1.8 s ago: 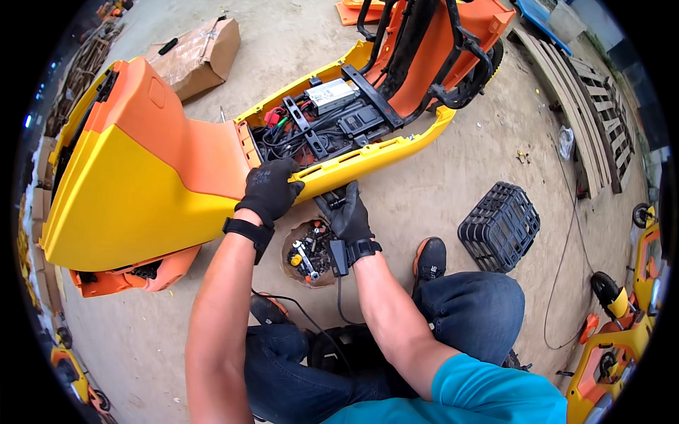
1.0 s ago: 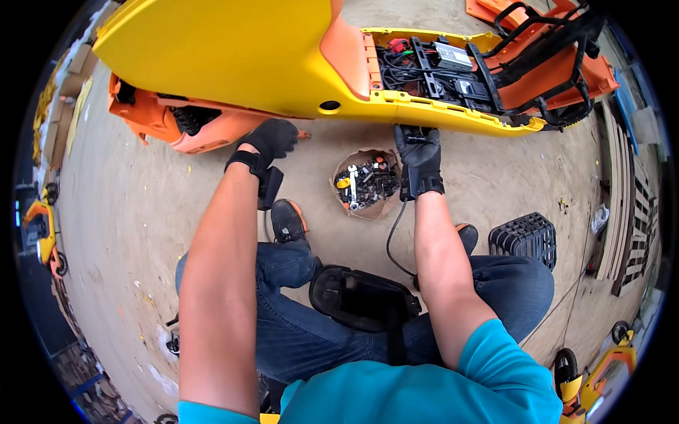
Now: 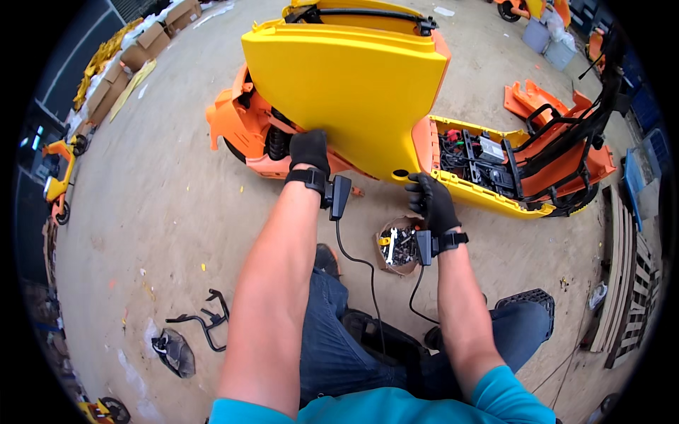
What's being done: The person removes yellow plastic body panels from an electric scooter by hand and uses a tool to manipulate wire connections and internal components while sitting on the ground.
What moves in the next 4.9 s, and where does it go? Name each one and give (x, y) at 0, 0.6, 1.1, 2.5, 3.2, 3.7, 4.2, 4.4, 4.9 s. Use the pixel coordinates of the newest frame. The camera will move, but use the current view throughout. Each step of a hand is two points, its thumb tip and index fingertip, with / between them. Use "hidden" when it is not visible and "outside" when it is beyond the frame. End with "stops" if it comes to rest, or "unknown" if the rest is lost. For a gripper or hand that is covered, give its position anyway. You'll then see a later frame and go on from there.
yellow and orange scooter body shell: (355, 95) (370, 90) (371, 92) (398, 95) (409, 79) (423, 56) (398, 57) (390, 48) (395, 48)
left hand: (327, 138)/(328, 141) (330, 131)/(334, 136) (331, 144)/(330, 134) (356, 94)/(352, 117) (381, 86)/(368, 101) (391, 84)/(377, 103) (378, 98)/(367, 105) (362, 90)/(357, 114) (360, 94)/(352, 117)
right hand: (427, 177)/(417, 179) (435, 170)/(431, 167) (402, 177)/(401, 180) (410, 160)/(410, 166) (422, 154)/(421, 157) (428, 158)/(426, 161) (488, 202)/(493, 200) (482, 189)/(482, 184) (462, 192)/(475, 182)

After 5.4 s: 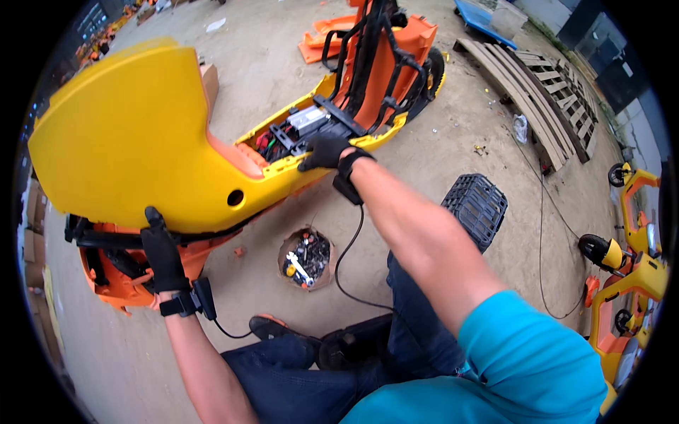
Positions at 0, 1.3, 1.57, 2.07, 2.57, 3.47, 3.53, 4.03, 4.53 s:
left hand: (148, 209)/(167, 228) (256, 209)/(240, 220) (286, 216)/(276, 219) (277, 277)/(274, 283) outside unknown
right hand: (303, 170)/(310, 152) (308, 231)/(309, 227) (295, 241)/(291, 243) (337, 267)/(338, 263) (59, 218)/(66, 196) (115, 212)/(125, 195) (118, 212)/(129, 201) (95, 250)/(104, 247) (59, 291)/(64, 293)

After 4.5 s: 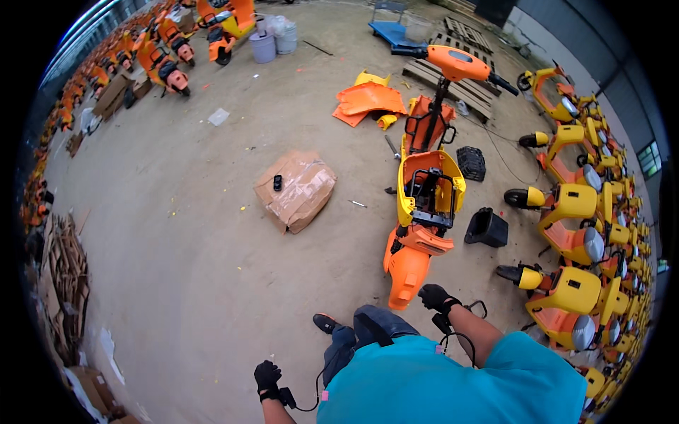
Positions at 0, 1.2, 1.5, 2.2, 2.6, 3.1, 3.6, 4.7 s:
yellow and orange scooter body shell: (430, 185) (430, 185) (434, 183) (430, 190) (433, 198) (429, 195) (426, 180) (429, 152)
left hand: (274, 364)/(274, 365) (274, 222)/(275, 227) (307, 187)/(306, 191) (381, 201)/(381, 206) (403, 219)/(408, 234) (403, 216)/(410, 223) (405, 194)/(411, 206) (417, 166)/(417, 169)
right hand: (421, 300)/(421, 298) (418, 229)/(418, 230) (416, 210)/(421, 216) (404, 193)/(411, 194) (402, 192)/(407, 195) (402, 195)/(406, 199) (415, 166)/(419, 169) (418, 127)/(418, 132)

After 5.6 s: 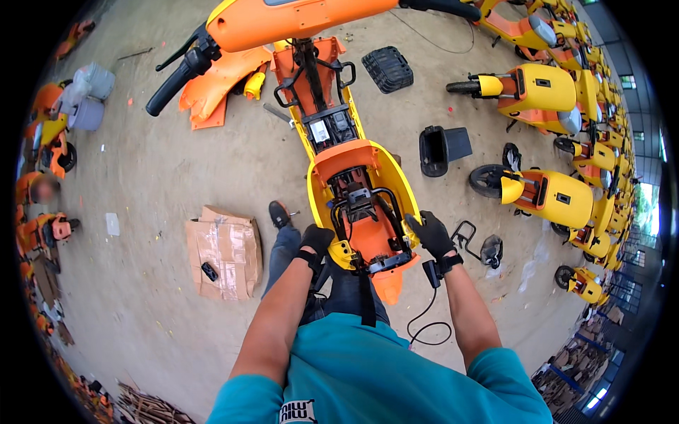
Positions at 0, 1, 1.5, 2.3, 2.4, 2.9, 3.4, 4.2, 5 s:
yellow and orange scooter body shell: (359, 191) (336, 148) (316, 166) (293, 176) (295, 176) (288, 173) (293, 176) (295, 173) (312, 179)
left hand: (332, 232)/(329, 234) (298, 187)/(300, 189) (294, 219)/(300, 216) (254, 218)/(259, 219) (257, 219)/(261, 218) (257, 213)/(256, 216) (265, 218)/(268, 222) (264, 218)/(269, 222) (278, 226)/(284, 223)
right hand: (409, 218)/(419, 219) (399, 147)/(410, 146) (357, 148)/(371, 144) (360, 190)/(366, 199) (368, 211)/(370, 214) (354, 211)/(354, 212) (370, 213)/(374, 220) (366, 181)/(352, 187) (373, 205)/(378, 193)

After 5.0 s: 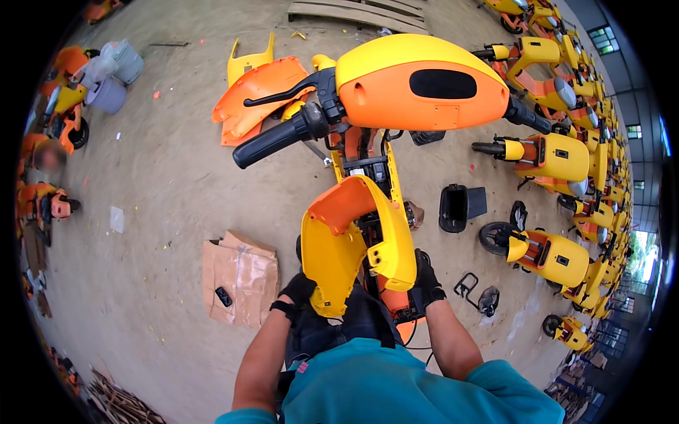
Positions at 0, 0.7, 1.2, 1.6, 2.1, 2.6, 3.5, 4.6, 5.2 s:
yellow and orange scooter body shell: (355, 233) (340, 234) (329, 218) (323, 224) (326, 222) (305, 242) (294, 247) (254, 354) (211, 423)
left hand: (321, 276)/(325, 272) (289, 267)/(289, 276) (252, 238)/(256, 242) (240, 241)/(243, 244) (248, 211)/(238, 217) (237, 260)/(235, 257) (242, 283)/(247, 287) (243, 412)/(240, 409) outside
right hand: (406, 263)/(410, 251) (396, 267)/(402, 248) (373, 257)/(387, 236) (379, 250)/(374, 257) (364, 273)/(357, 280) (340, 281)/(335, 289) (361, 281)/(353, 284) (387, 325)/(382, 331) (341, 343)/(339, 342)

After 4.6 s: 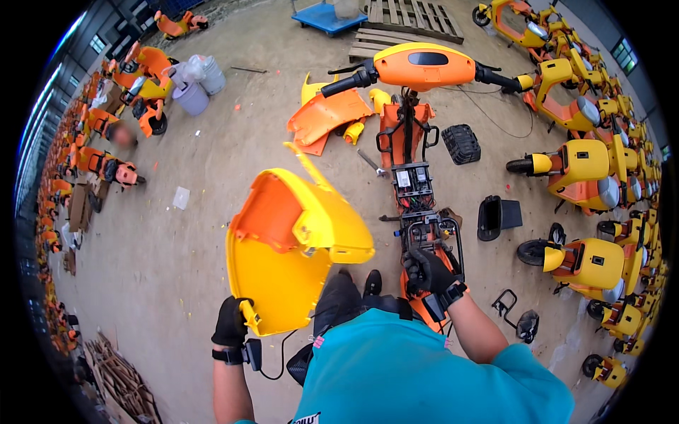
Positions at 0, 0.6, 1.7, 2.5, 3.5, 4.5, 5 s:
yellow and orange scooter body shell: (292, 244) (205, 360) (170, 352) (145, 241) (193, 129) (266, 75) (280, 90)
left hand: (251, 312)/(250, 306) (232, 403)/(226, 402) (192, 384)/(183, 378) (141, 278)/(139, 269) (179, 146)/(186, 147) (258, 93)/(260, 95) (271, 103)/(271, 109)
right hand: (415, 249)/(411, 258) (371, 297)/(370, 299) (306, 301)/(308, 296) (254, 320)/(258, 316) (254, 257)/(260, 257) (181, 217)/(191, 222) (163, 215)/(170, 221)

